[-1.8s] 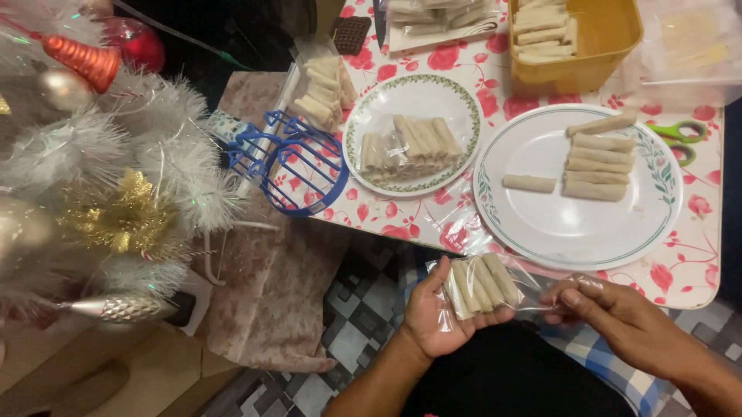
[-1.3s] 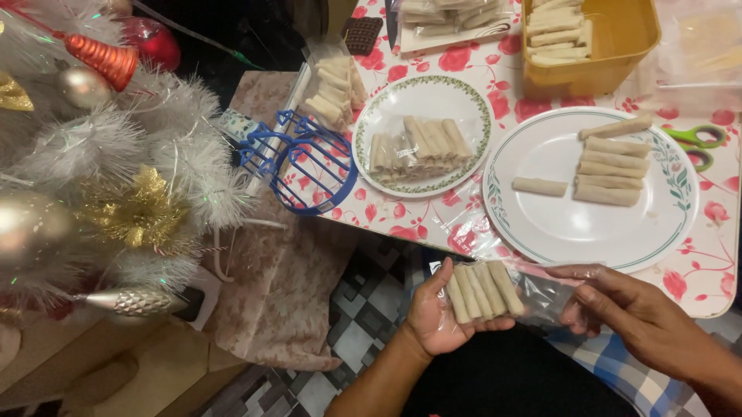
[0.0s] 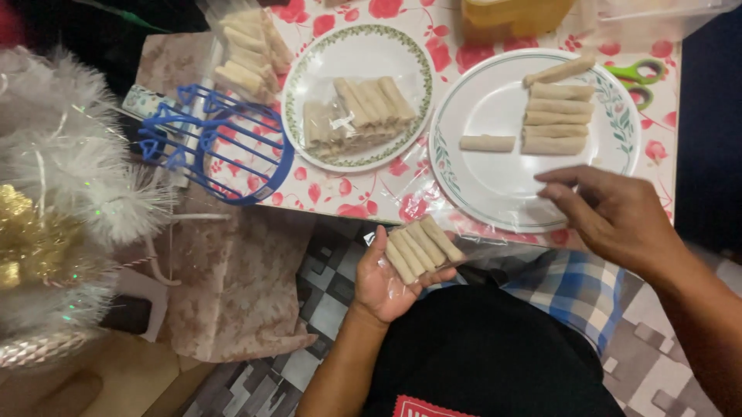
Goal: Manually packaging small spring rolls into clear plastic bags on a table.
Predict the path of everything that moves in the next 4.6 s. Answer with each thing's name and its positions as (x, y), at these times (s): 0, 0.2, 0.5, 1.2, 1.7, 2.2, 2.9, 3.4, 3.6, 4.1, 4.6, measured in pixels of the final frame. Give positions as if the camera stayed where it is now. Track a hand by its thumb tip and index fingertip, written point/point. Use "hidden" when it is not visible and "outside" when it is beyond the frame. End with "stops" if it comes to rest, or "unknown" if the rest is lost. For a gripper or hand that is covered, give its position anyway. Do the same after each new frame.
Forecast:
clear plastic bag of spring rolls: (423, 248) (424, 246) (417, 245) (420, 246) (432, 245) (434, 248) (447, 251) (449, 256) (448, 255) (446, 255) (444, 246)
single pale spring roll: (487, 144) (487, 144) (482, 141) (565, 195) (522, 218) (491, 216) (485, 226) (480, 231) (483, 230) (475, 235) (460, 220)
left hand: (379, 229)/(432, 224) (379, 227)/(433, 223) (372, 223)/(425, 218) (376, 227)/(427, 219) (389, 225)/(441, 222) (389, 226)/(442, 223) (403, 229)/(459, 223) (406, 237)/(461, 232) (405, 237)/(460, 230) (408, 234)/(467, 235) (416, 234)/(477, 228)
right hand: (550, 194)/(541, 182) (520, 158)/(519, 138) (493, 143)/(488, 133) (576, 210)/(561, 189) (528, 235)/(531, 221) (505, 233)/(494, 212) (513, 225)/(501, 227) (501, 238)/(495, 233) (509, 234)/(506, 235) (508, 241)/(515, 245) (499, 238)/(496, 229)

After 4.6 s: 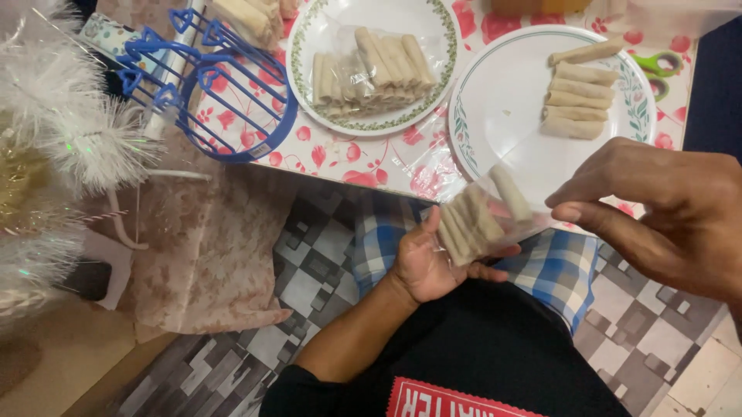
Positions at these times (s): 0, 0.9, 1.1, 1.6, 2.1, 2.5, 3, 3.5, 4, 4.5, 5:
clear plastic bag of spring rolls: (474, 221) (494, 200) (497, 199) (529, 167) (554, 149) (539, 138) (555, 124) (586, 107) (592, 113) (525, 149) (512, 166)
single pale spring roll: (510, 192) (532, 174) (533, 177) (545, 150) (558, 122) hidden hidden hidden (612, 90) (543, 120) (523, 134)
left hand: (435, 209)/(497, 207) (447, 198)/(504, 154) (444, 196)/(520, 156) (542, 144)/(552, 70) (575, 98)/(571, 84) (585, 92)/(575, 85) (607, 77)/(600, 61) (631, 62)/(616, 56) (682, 17)/(654, 13) (541, 78)/(496, 39) (510, 184)/(489, 135)
right hand: (557, 212)/(552, 203) (564, 175)/(558, 154) (573, 195)/(561, 164) (574, 146)/(576, 135) (577, 126)/(592, 114) (560, 165)/(546, 118) (591, 126)/(588, 101) (619, 109)/(653, 53) (583, 141)/(575, 80) (530, 134)/(528, 120) (533, 128)/(530, 122)

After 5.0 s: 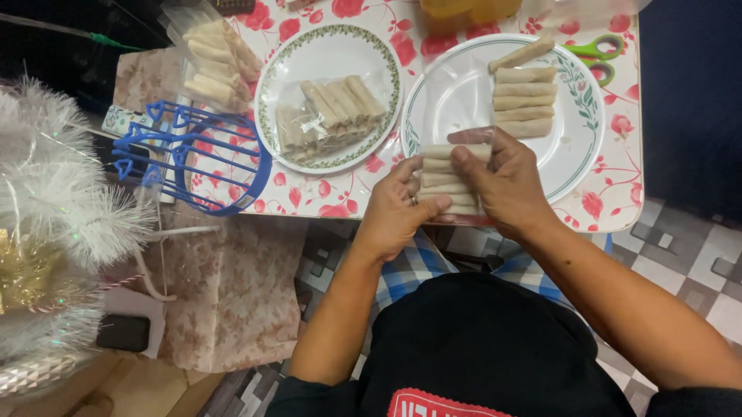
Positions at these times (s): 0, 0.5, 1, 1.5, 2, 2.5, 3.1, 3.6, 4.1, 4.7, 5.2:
clear plastic bag of spring rolls: (451, 182) (447, 196) (452, 224) (449, 229) (451, 249) (458, 267) (435, 267) (426, 263) (432, 263) (449, 271) (440, 293)
single pale spring roll: (454, 152) (444, 173) (454, 199) (454, 205) (455, 231) (462, 247) (438, 239) (427, 232) (432, 232) (445, 238) hidden
left hand: (452, 199)/(431, 155) (444, 192)/(440, 165) (446, 215)/(445, 194) (441, 220)/(448, 203) (441, 243)/(459, 211) (440, 264)/(465, 231) (423, 245)/(434, 221) (418, 238)/(423, 224) (425, 230)/(412, 232) (415, 250)/(404, 231) (431, 275)/(426, 230)
right hand: (455, 147)/(456, 140) (456, 152)/(451, 155) (459, 124)/(463, 116) (461, 147)/(458, 125) (425, 177)/(433, 174) (440, 164)/(433, 162) (470, 211)/(438, 182) (472, 238)/(432, 228) (439, 257)/(424, 246) (453, 246)/(435, 247) (429, 260)/(425, 275)

